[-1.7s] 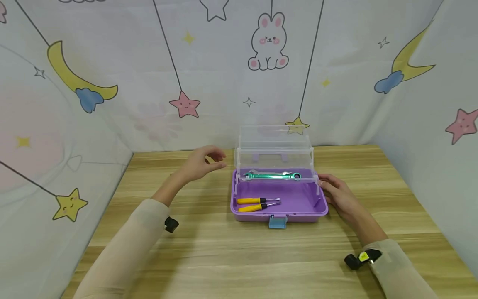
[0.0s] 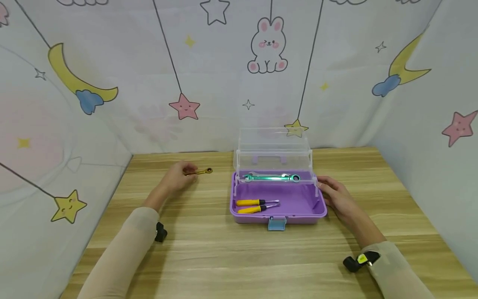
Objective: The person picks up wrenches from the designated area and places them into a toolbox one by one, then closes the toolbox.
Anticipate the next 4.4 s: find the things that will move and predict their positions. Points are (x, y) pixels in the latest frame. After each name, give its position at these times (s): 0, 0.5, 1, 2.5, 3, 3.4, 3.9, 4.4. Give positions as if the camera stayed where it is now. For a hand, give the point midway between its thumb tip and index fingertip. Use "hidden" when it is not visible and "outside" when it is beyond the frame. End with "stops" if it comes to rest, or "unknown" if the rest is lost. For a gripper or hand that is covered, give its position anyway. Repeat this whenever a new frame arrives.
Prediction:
gold combination wrench: (193, 174) (194, 174) (195, 173) (198, 162) (211, 152) (225, 152) (244, 156) (263, 158)
left hand: (194, 171) (191, 172) (191, 173) (196, 164) (205, 156) (217, 156) (235, 159) (252, 161)

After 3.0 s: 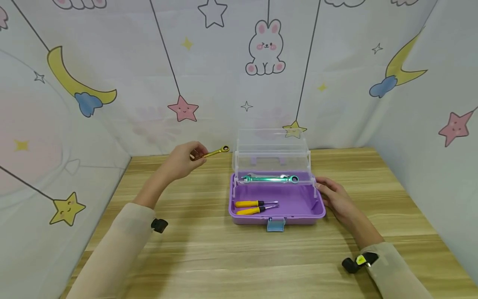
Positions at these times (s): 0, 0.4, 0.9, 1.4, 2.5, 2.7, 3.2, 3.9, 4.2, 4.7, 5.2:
gold combination wrench: (210, 154) (224, 154) (242, 157) (262, 160) (285, 173) (285, 174) (284, 175) (276, 179) stops
left hand: (204, 157) (216, 157) (233, 160) (251, 162) (272, 175) (272, 176) (271, 176) (272, 173) (271, 171) (265, 170) (247, 160)

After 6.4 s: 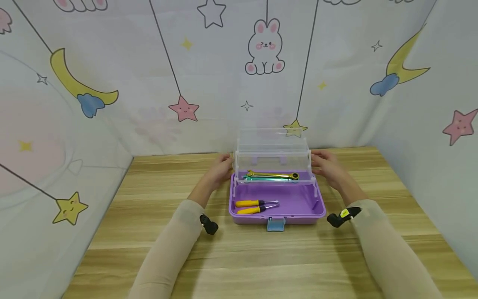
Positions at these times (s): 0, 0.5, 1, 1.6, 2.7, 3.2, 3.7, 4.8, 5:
purple toolbox with clear lid: (276, 189) (276, 189) (276, 189) (276, 188) (276, 184) (276, 185) (276, 186) (274, 178) (275, 176)
left hand: (228, 156) (233, 161) (234, 160) (232, 157) (227, 148) (226, 152) (228, 158) (236, 173) (235, 175)
right hand: (304, 154) (301, 161) (301, 160) (303, 158) (313, 152) (317, 152) (315, 156) (307, 174) (306, 174)

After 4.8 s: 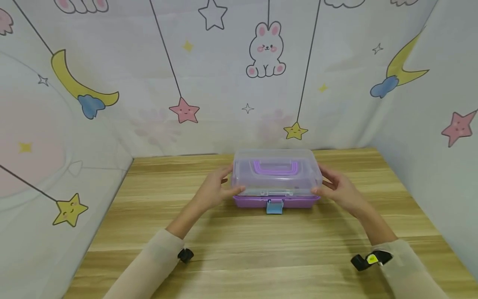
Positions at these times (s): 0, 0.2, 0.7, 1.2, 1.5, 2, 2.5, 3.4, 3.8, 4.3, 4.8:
left hand: (237, 175) (236, 177) (236, 170) (233, 154) (237, 154) stops
right hand: (308, 175) (307, 176) (306, 177) (299, 179) (288, 191) (283, 201) (282, 205) (277, 207) (275, 208) (274, 206) (275, 202)

